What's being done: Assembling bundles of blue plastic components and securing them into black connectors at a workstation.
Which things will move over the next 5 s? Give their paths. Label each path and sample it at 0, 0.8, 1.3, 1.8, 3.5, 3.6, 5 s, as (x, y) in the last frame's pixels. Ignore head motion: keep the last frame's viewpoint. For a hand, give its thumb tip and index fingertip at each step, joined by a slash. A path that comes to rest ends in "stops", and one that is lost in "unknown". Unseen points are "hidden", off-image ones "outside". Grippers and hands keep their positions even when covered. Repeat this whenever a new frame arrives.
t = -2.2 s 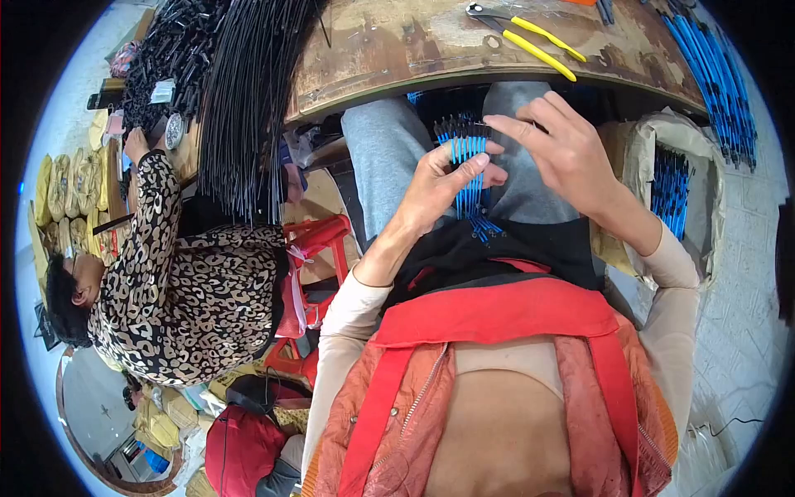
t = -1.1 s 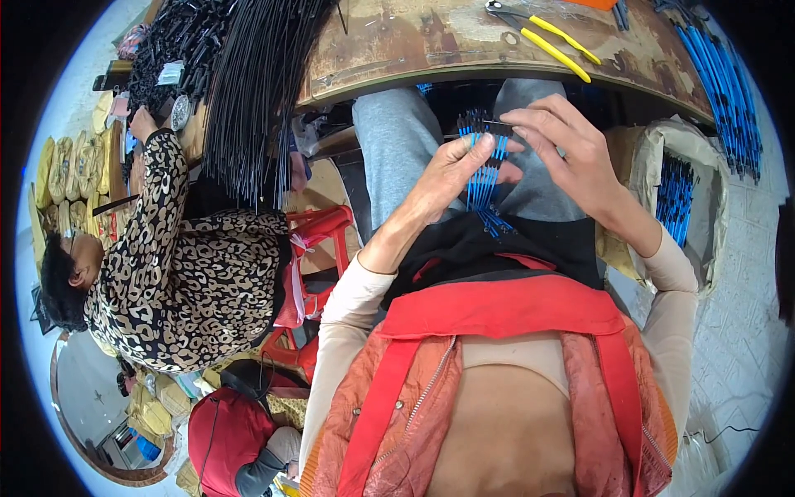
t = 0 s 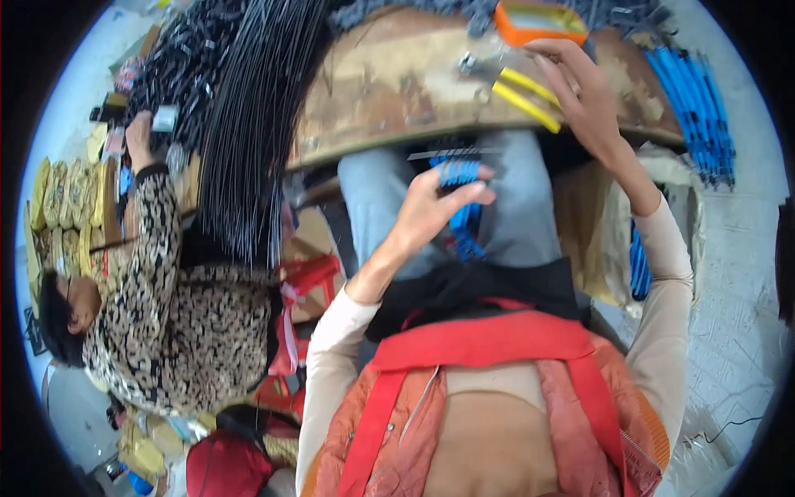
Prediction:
bundle of blue umbrella ribs: (462, 205) (452, 153) (446, 165) stops
thin metal wire: (453, 154) (442, 110) (437, 133) (438, 131) (424, 126) stops
thin metal wire: hidden (535, 6) (486, 102) (473, 101) (473, 101) (474, 100) (496, 102)
left hand: (479, 189)/(484, 176) (474, 139)/(483, 126) (465, 149)/(473, 136) stops
right hand: (544, 68)/(530, 51) (550, 9)/(549, 3) (516, 111)/(504, 96) (512, 132)/(481, 103) (507, 116)/(481, 94) (507, 116)/(481, 94) (525, 108)/(505, 92)

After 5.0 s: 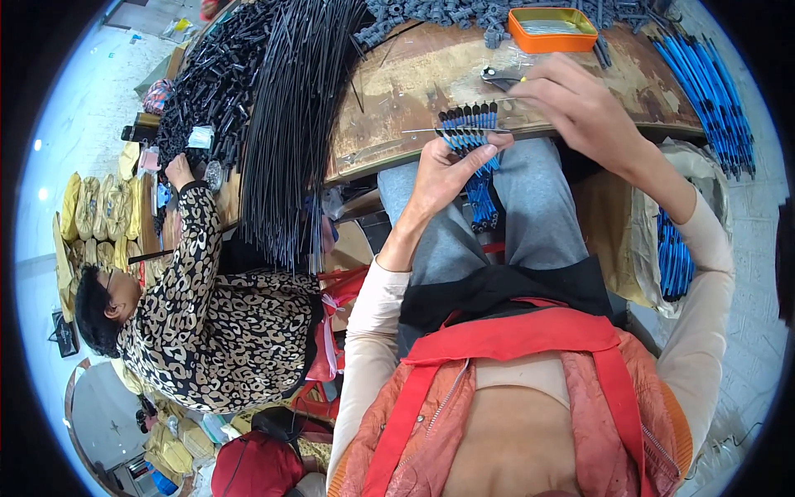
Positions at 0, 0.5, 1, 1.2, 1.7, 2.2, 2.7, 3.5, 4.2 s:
bundle of blue umbrella ribs: (476, 165) (481, 168) (485, 171) (485, 170) (483, 170) (488, 179) (451, 127) (464, 162) (457, 169)
thin metal wire: (511, 99) (508, 102) (509, 102) (508, 100) (509, 106) (483, 109) (471, 106) (456, 103) hidden
left hand: (494, 149)/(502, 138) (502, 152)/(511, 141) (505, 156)/(513, 144) (504, 157)/(515, 145) (503, 157)/(513, 144) (519, 156)/(527, 144) (482, 115)/(490, 92) (481, 151)/(482, 134) (471, 162)/(454, 118)
right hand: (538, 102)/(517, 89) (549, 107)/(528, 90) (553, 111)/(534, 91) (544, 105)/(531, 92) (555, 115)/(542, 98) (539, 45)/(504, 45) (517, 147)/(457, 160) (460, 158)/(440, 135) (433, 144)/(421, 132)

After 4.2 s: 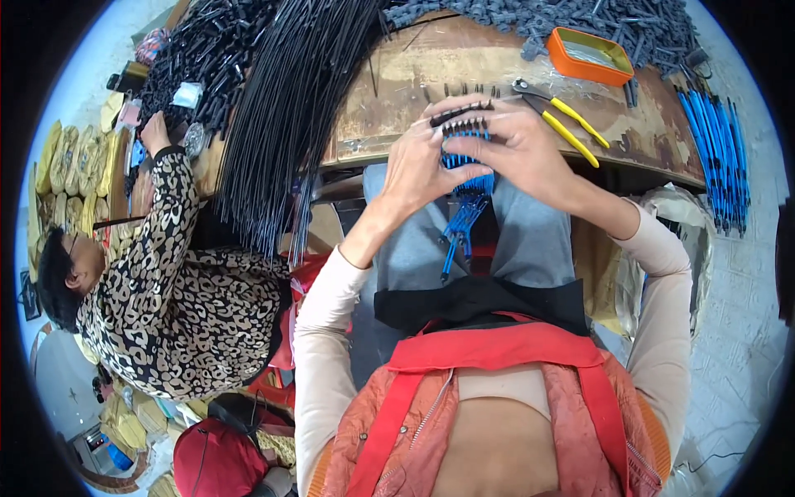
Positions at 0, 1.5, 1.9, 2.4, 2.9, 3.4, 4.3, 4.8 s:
bundle of blue umbrella ribs: (467, 176) (471, 183) (475, 182) (475, 184) (476, 186) (481, 187) (515, 162) (485, 152)
thin metal wire: (467, 127) (484, 169) (480, 176) (488, 175) (495, 174) (510, 173) hidden hidden
thin metal wire: hidden (487, 151) (486, 158) (493, 157) (499, 156) (509, 156) hidden hidden
left hand: (478, 169)/(471, 121) (481, 169)/(494, 132) (478, 175)/(496, 133) unknown
right hand: (455, 148)/(442, 131) (544, 90)/(536, 79) (520, 100)/(504, 80) (511, 108)/(490, 87) (491, 98)/(476, 85) (510, 101)/(495, 85) (496, 158)/(478, 130) (466, 137)/(457, 119)

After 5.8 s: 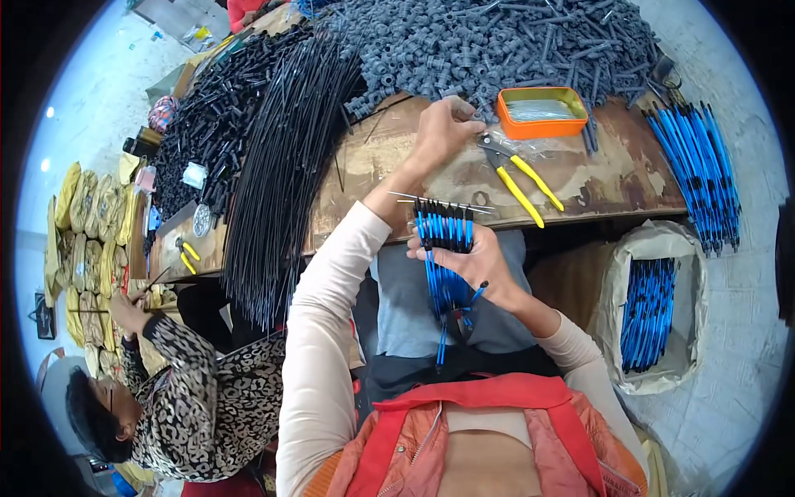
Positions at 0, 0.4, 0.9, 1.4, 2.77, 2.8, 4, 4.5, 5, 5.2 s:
bundle of blue umbrella ribs: (447, 263) (445, 264) (436, 268) (431, 266) (426, 272) (427, 271) (419, 275) (417, 274) (419, 277) (421, 278)
gray plastic hub connector: (473, 117) (398, 188) (377, 193) (377, 185) (380, 197) (380, 197) (373, 202) (371, 199) (374, 202) (379, 200)
left hand: (480, 125)/(468, 114) (390, 180)/(395, 163) (366, 197)/(373, 172) (365, 193)/(371, 166) (370, 213)/(376, 185) (371, 217)/(376, 187) (378, 221)/(367, 188) (375, 218)/(363, 187) (376, 222)/(366, 192) (379, 220)/(373, 191)
right hand: (427, 250)/(417, 231) (424, 255)/(415, 232) (422, 256)/(411, 229) (434, 228)/(406, 232) (423, 239)/(399, 235) (423, 239)/(399, 234) (404, 258)/(400, 232) (422, 247)/(413, 227) stops

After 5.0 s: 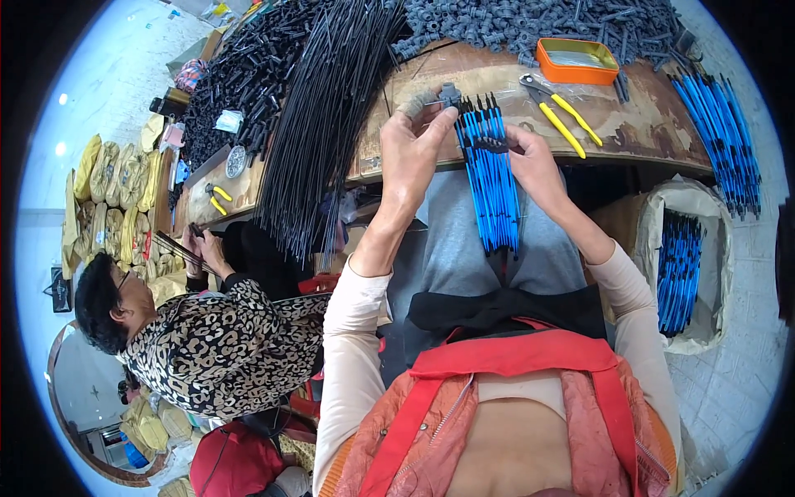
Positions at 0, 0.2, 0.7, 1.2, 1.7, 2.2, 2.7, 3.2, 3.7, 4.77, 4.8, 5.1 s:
bundle of blue umbrella ribs: (489, 176) (491, 177) (489, 180) (491, 181) (493, 187) (492, 206) (488, 244) (472, 249) (479, 243) (482, 264) (482, 262) (482, 269)
gray plastic hub connector: (448, 97) (453, 96) (453, 96) (460, 102) (457, 106) (456, 131) (459, 173) (433, 173) (451, 163) (469, 197) stops
left hand: (452, 112)/(440, 91) (455, 111)/(446, 91) (452, 110)/(449, 89) (454, 118)/(462, 97) (451, 122)/(464, 98) (441, 140)/(467, 119) (446, 179)/(455, 143) (438, 191)/(441, 176) (445, 169)/(464, 164) (465, 195)/(489, 177) (465, 195)/(486, 182) (482, 213)/(479, 197)
right hand: (487, 146)/(476, 135) (486, 146)/(476, 136) (490, 145)/(477, 145) (491, 154)/(476, 151) (490, 162)/(473, 156) (495, 189)/(473, 183) (489, 222)/(479, 229) (466, 221)/(460, 217) (483, 227)/(468, 229) (471, 237)/(475, 251) (473, 238)/(474, 252) (474, 247)/(475, 257)

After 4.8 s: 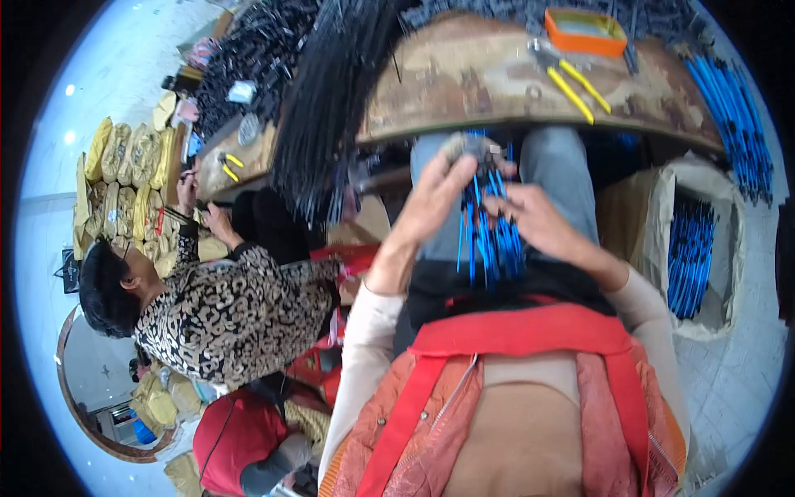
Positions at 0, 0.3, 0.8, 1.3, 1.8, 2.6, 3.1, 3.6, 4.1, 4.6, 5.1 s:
bundle of blue umbrella ribs: (489, 220) (489, 227) (463, 236) (450, 245) (464, 244) (474, 233) (471, 241) (482, 255) (479, 261) (480, 252) (481, 254)
yellow-handled cutters: (569, 78) (569, 78) (569, 78) (569, 78) (569, 78) (563, 72) (557, 161) (553, 174) (569, 235) (564, 238) (564, 250)
gray plastic hub connector: (473, 149) (473, 154) (424, 186) (412, 193) (435, 184) (457, 186) (462, 186) (478, 197) (496, 213) (490, 201) (491, 215)
left hand: (472, 148)/(494, 140) (489, 169)/(486, 155) (447, 190)/(443, 179) (448, 214)/(435, 185) (463, 186)/(453, 181) (480, 202)/(477, 195) (490, 197)/(480, 191) (505, 214)/(497, 204) (517, 239)/(517, 202) (510, 218)/(522, 185) (511, 231)/(527, 205)
right hand: (481, 196)/(483, 213) (482, 205)/(483, 217) (473, 221)/(470, 214) (460, 226)/(456, 215) (477, 221)/(480, 213) (557, 97)/(569, 75) (548, 157)/(536, 162) (567, 178)/(519, 146) (567, 261)/(557, 210) (561, 270)/(549, 221) (569, 283)/(561, 244)

